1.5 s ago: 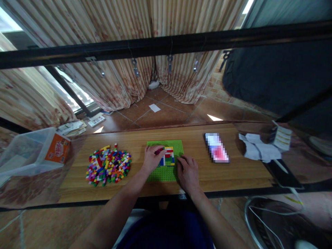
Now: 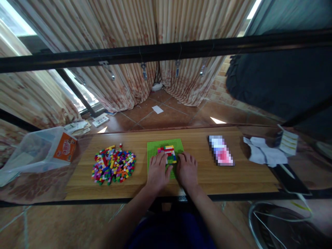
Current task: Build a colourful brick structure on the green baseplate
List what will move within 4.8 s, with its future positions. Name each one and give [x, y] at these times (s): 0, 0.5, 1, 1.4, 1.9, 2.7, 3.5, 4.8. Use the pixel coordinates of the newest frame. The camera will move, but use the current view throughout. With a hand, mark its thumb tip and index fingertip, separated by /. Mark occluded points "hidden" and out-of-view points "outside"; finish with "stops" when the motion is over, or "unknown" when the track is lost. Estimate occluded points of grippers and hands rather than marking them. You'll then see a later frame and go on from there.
left hand: [170, 166]/[169, 154] [167, 167]/[169, 154] [167, 167]/[169, 154] [167, 168]/[169, 154] [167, 167]/[169, 155] [167, 168]/[169, 155] [133, 178]/[134, 167] [111, 171]/[109, 171]

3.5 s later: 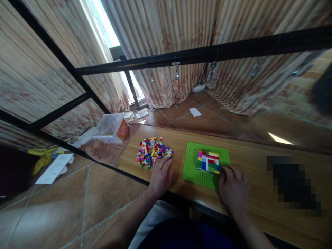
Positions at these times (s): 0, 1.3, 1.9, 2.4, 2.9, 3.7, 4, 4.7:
small blue brick: hidden hidden hidden hidden hidden [172, 155] [190, 156] [204, 152]
left hand: [170, 170]/[173, 161] [153, 157]/[151, 156] [154, 154]/[154, 156] [156, 155]/[155, 158] [161, 155]/[160, 154] [173, 156]/[175, 158] [188, 158]/[193, 155] [202, 152]/[202, 151]

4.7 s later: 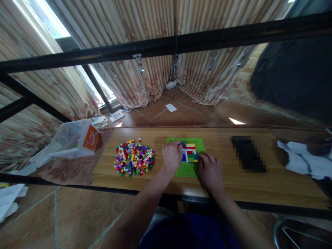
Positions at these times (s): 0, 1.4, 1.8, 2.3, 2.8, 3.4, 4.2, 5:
left hand: [181, 146]/[181, 145] [184, 149]/[186, 145] [184, 149]/[186, 145] [184, 149]/[185, 144] [163, 176]/[165, 168] [133, 178]/[131, 174] [126, 153]/[124, 154] [130, 150]/[130, 151]

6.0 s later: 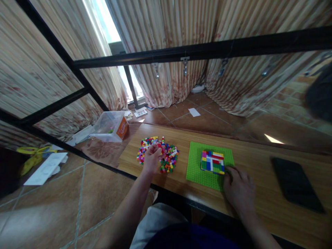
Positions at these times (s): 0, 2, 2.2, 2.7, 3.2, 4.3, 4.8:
red brick: [160, 147] hidden [154, 150] [168, 160] [171, 176] [167, 174] [170, 162]
small pale pink brick: hidden hidden hidden hidden [171, 169] [176, 155] hidden
right hand: [227, 174]/[226, 168] [227, 173]/[224, 168] [227, 173]/[225, 167] [235, 173]/[233, 168] [173, 171]/[172, 169] [179, 155]/[174, 155] [203, 165]/[200, 163]

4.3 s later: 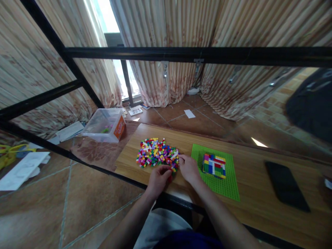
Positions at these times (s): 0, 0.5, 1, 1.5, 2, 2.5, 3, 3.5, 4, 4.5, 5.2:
red brick: [170, 178] [174, 165] [202, 156] [207, 155] [206, 155] [207, 153] [208, 154] [210, 158] [207, 156] stops
left hand: [173, 172]/[172, 170] [177, 172]/[175, 164] [201, 162]/[204, 157] [205, 160]/[208, 152] [206, 159]/[210, 155] [207, 155]/[209, 152] [207, 156]/[208, 154] [210, 160]/[212, 158] [209, 157]/[210, 159] [208, 157]/[211, 155] [210, 160]/[213, 156]
right hand: [181, 158]/[176, 158] [207, 169]/[203, 167] [236, 179]/[231, 175] stops

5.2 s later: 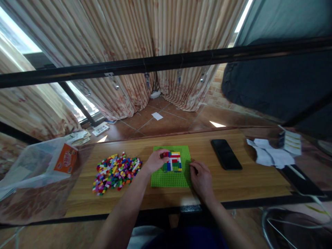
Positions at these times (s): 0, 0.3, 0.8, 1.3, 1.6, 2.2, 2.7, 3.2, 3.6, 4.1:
left hand: [168, 159]/[171, 155] [168, 159]/[171, 155] [168, 159]/[171, 155] [167, 172]/[164, 160] [170, 183]/[166, 166] [130, 194]/[131, 186] [107, 194]/[107, 188] [120, 187]/[120, 183] [121, 180]/[121, 178] [131, 174]/[133, 171]

